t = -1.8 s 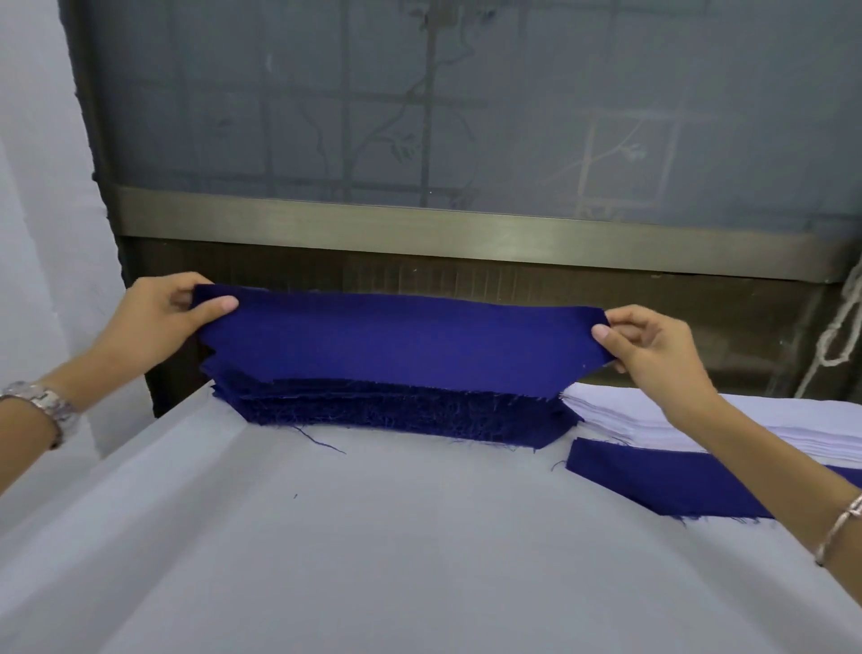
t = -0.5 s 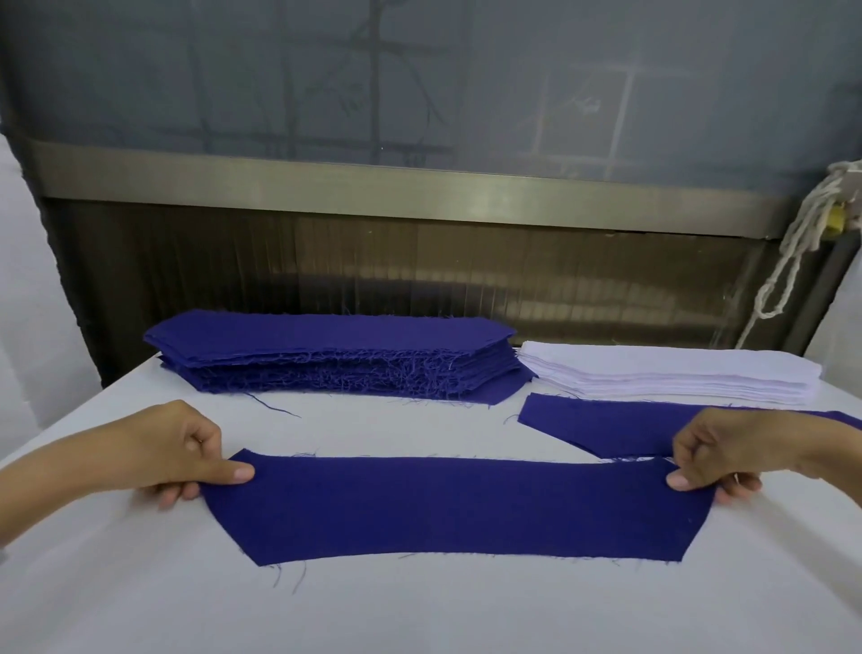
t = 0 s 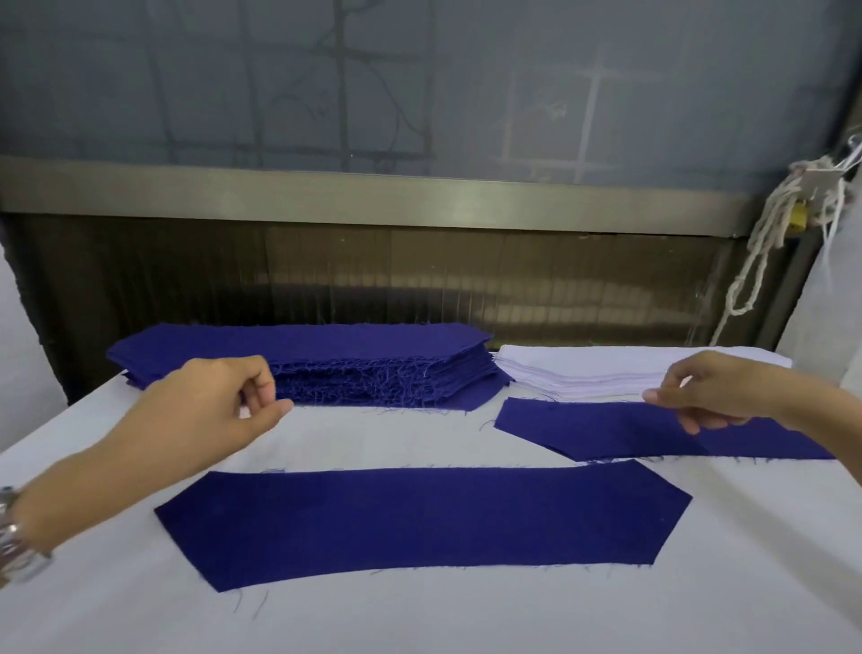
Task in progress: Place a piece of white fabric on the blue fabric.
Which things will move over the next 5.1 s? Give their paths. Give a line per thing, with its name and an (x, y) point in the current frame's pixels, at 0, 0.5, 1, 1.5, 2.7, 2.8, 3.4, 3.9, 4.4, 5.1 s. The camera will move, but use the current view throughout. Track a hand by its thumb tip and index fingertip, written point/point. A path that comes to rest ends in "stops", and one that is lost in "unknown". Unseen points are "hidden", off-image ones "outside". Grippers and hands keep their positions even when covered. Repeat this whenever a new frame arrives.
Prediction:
white fabric collar piece: (626, 360) (626, 360) (649, 354) (639, 356) (644, 345) (642, 336) (551, 338) (441, 450) (443, 496) (444, 510)
left hand: (291, 406)/(270, 408) (500, 341)/(510, 332) (537, 345)/(533, 356) (540, 354)/(532, 348) (543, 336)/(528, 338) (544, 320)/(527, 330) (399, 321)/(387, 357) (242, 453)/(207, 474) (237, 479)/(237, 491) (241, 485)/(240, 491)
right hand: (642, 398)/(668, 414) (751, 354)/(751, 369) (768, 347)/(770, 363) (770, 353)/(770, 370) (785, 344)/(784, 348) (789, 335)/(787, 338) (721, 336)/(725, 344) (631, 421)/(668, 443) (641, 477)/(660, 486) (656, 491)/(681, 492)

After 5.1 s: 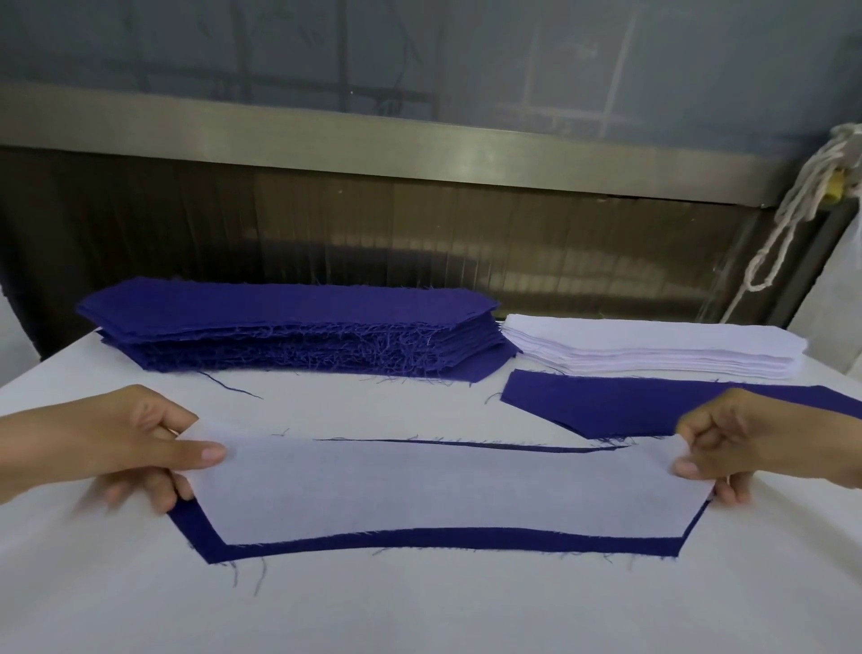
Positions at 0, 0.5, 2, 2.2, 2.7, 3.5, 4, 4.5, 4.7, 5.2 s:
white fabric collar piece: (444, 485) (439, 491) (426, 485) (442, 502) stops
white fabric collar piece: (653, 336) (653, 336) (653, 336) (653, 336) (653, 336) (641, 335) (646, 332) (651, 332) (655, 333) (625, 301)
left hand: (227, 457)/(226, 460) (225, 468)/(203, 478) (190, 414)/(147, 437) (310, 350)/(287, 372) (544, 304)/(546, 305) (554, 317)/(532, 325) (548, 321)/(537, 318) (546, 324)/(553, 311) (551, 317)/(545, 312) (501, 254)/(494, 259)
right hand: (671, 472)/(693, 473) (670, 480)/(683, 476) (683, 469)/(700, 475) (691, 392)/(700, 407) (785, 325)/(787, 335) (776, 331)/(772, 341) (788, 335)/(760, 311) (779, 336)/(794, 331) (789, 332)/(805, 331) (777, 314)/(781, 314)

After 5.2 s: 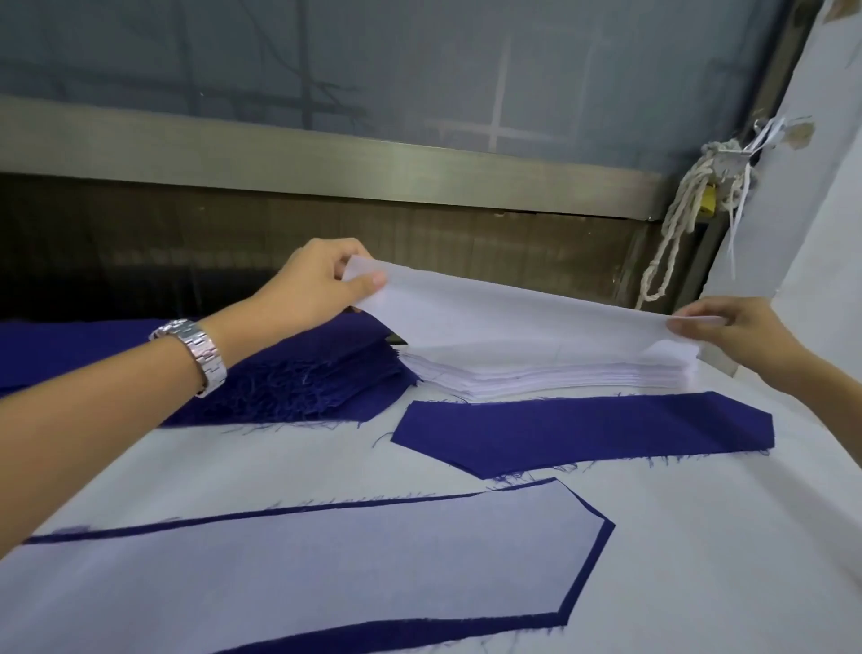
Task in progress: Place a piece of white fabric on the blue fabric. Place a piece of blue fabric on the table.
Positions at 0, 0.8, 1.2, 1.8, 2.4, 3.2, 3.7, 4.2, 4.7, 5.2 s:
white fabric collar piece: (519, 321) (341, 458) (311, 548) (318, 551) (321, 558) (323, 555) (336, 540) (337, 553) stops
blue fabric collar piece: (114, 340) (114, 340) (114, 340) (114, 340) (114, 340) (114, 340) (114, 340) (114, 340) (184, 342) (191, 342)
left hand: (383, 276)/(379, 282) (63, 452)/(81, 471) outside/(4, 568) outside outside outside outside (30, 335)/(43, 324) (79, 330)/(87, 321) (85, 336)/(95, 317)
right hand: (667, 325)/(670, 325) (585, 434)/(616, 459) (569, 508)/(581, 517) (561, 507)/(559, 498) (559, 510)/(575, 508) (569, 500)/(585, 505) (581, 481)/(601, 488) (447, 351)/(442, 360) (348, 320)/(365, 316) (349, 317)/(353, 311)

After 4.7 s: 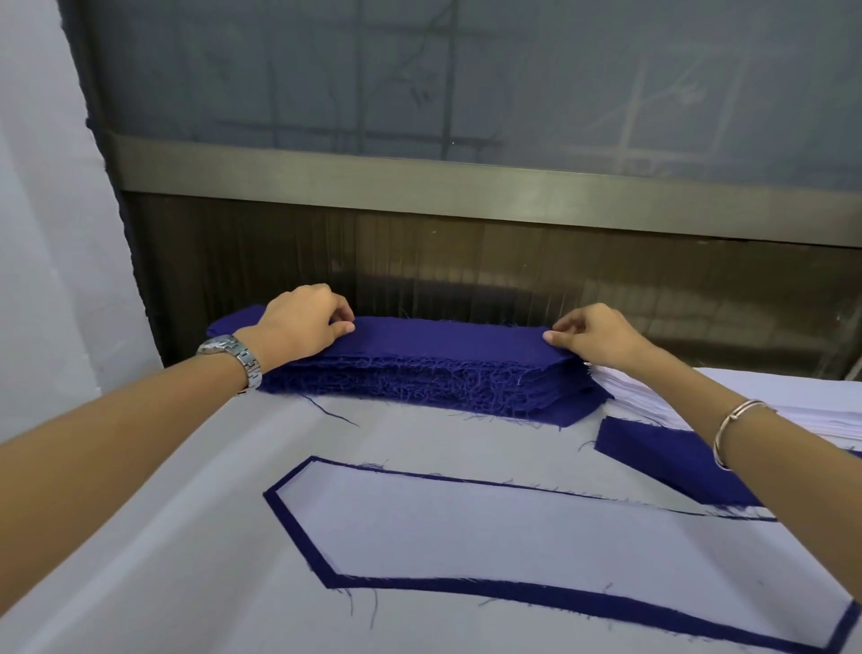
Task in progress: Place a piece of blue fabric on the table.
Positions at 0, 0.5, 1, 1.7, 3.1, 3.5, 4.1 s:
blue fabric collar piece: (401, 338) (404, 339) (409, 339) (408, 328) (556, 532) (557, 547) (558, 551)
left hand: (351, 321)/(351, 315) (353, 326)/(354, 313) (352, 328)/(351, 314) (347, 322)/(345, 305) (328, 449)/(316, 459) (338, 466)/(328, 488) (337, 471)/(297, 488)
right hand: (543, 333)/(553, 331) (541, 330)/(541, 326) (555, 327)/(559, 315) (571, 310)/(570, 309) (794, 512)/(801, 513) (788, 524)/(778, 515) (780, 524)/(758, 514)

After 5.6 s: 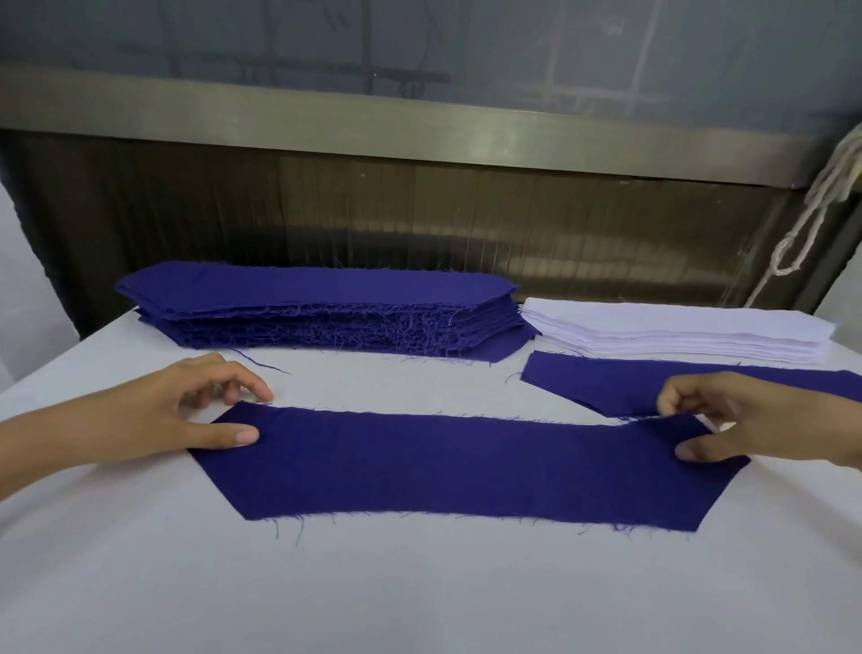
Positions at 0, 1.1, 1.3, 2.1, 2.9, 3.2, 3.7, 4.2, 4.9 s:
blue fabric collar piece: (467, 467) (466, 467) (466, 469) (613, 345) (679, 388) (685, 391) (686, 391) (689, 392) (602, 385)
left hand: (244, 431)/(273, 383) (244, 418)/(265, 409) (223, 425)/(246, 421) (427, 329)/(425, 344) (545, 357)/(536, 377) (545, 361)/(535, 377) (548, 363)/(536, 382) (548, 365)/(529, 385) (432, 314)/(415, 332)
right hand: (668, 455)/(660, 429) (684, 446)/(653, 435) (684, 452)/(663, 445) (819, 322)/(819, 331) outside outside outside outside (829, 347)/(818, 342)

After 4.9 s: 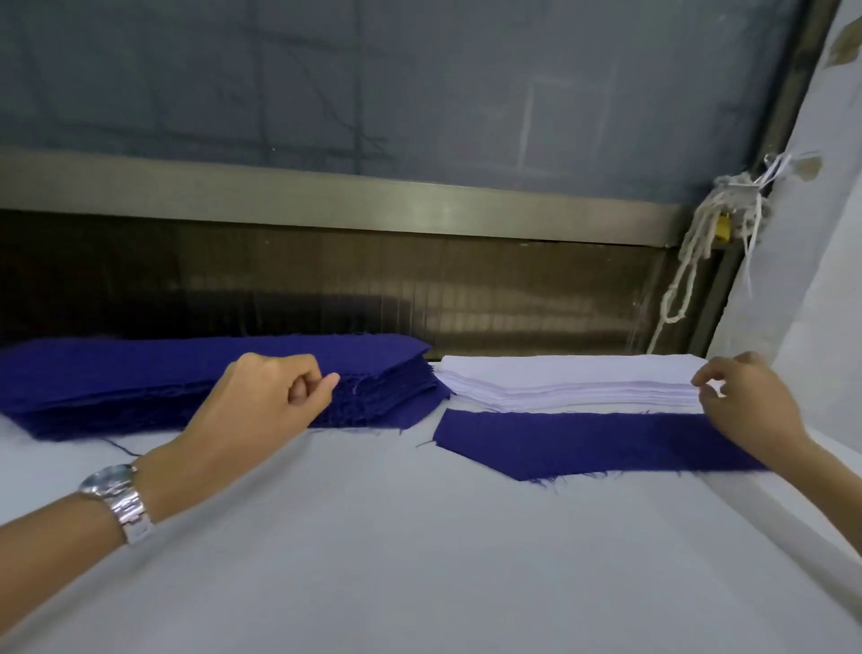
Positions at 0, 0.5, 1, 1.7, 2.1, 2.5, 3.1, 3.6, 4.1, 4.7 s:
blue fabric collar piece: (202, 360) (202, 360) (256, 360) (257, 359) (254, 359) (256, 359) (257, 358) (262, 350) (259, 334) (375, 464)
left hand: (329, 384)/(308, 406) (134, 348)/(138, 348) (56, 348)/(57, 339) (59, 354)/(63, 339) (61, 355)/(66, 341) (60, 356)/(65, 341) (60, 356)/(66, 342) (62, 353)/(97, 317) (30, 304)/(33, 298) (97, 452)/(117, 451)
right hand: (709, 391)/(700, 385) (460, 336)/(454, 340) (400, 337)/(408, 324) (416, 324)/(407, 299) (409, 319)/(404, 304) (403, 329)/(403, 314) (404, 313)/(399, 303) (407, 322)/(404, 321) (424, 303)/(424, 300) (569, 418)/(578, 418)

